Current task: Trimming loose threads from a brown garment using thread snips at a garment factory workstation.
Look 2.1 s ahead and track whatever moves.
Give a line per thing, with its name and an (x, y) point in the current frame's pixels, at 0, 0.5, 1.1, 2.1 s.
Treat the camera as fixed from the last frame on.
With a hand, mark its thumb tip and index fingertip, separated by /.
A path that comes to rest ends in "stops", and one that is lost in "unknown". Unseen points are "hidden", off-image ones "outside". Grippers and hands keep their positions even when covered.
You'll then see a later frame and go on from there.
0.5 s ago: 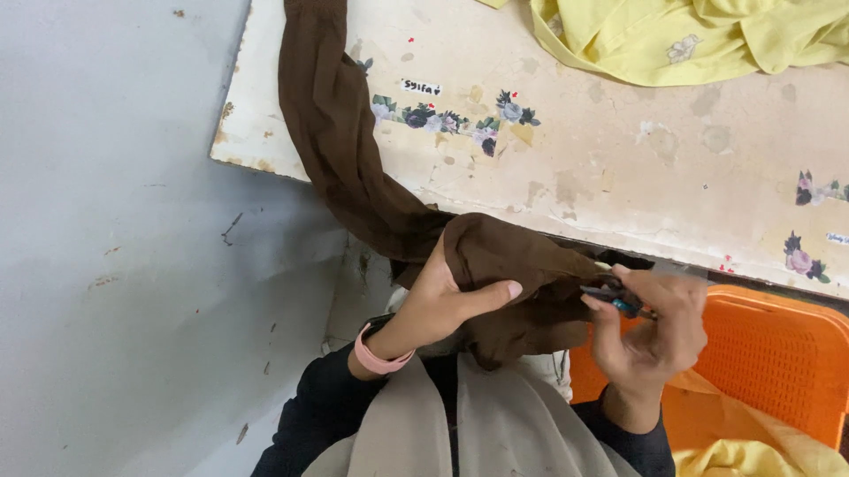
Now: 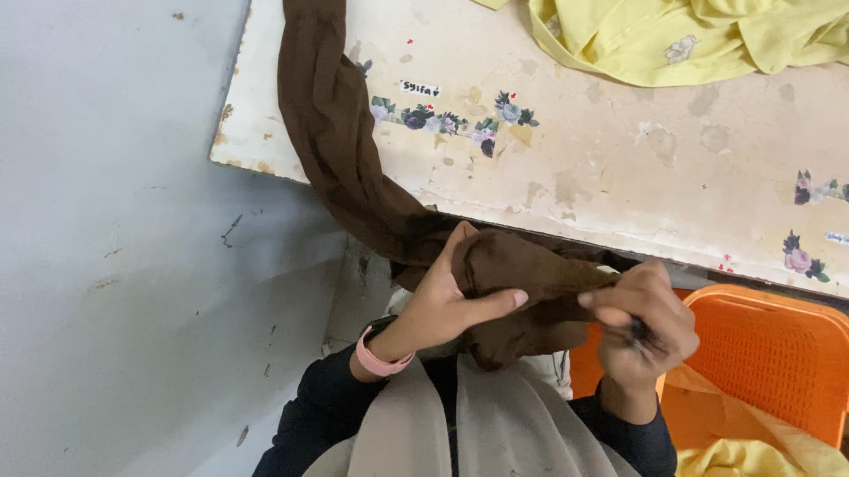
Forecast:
teal thread snips: (637, 327) (638, 253) (594, 289) (569, 282)
left hand: (520, 292)/(502, 255) (515, 299)/(490, 276) (528, 308)/(512, 276) (501, 264)/(523, 283)
right hand: (600, 314)/(589, 302) (599, 252)/(629, 230) (561, 277)/(587, 277) (551, 276)/(567, 268)

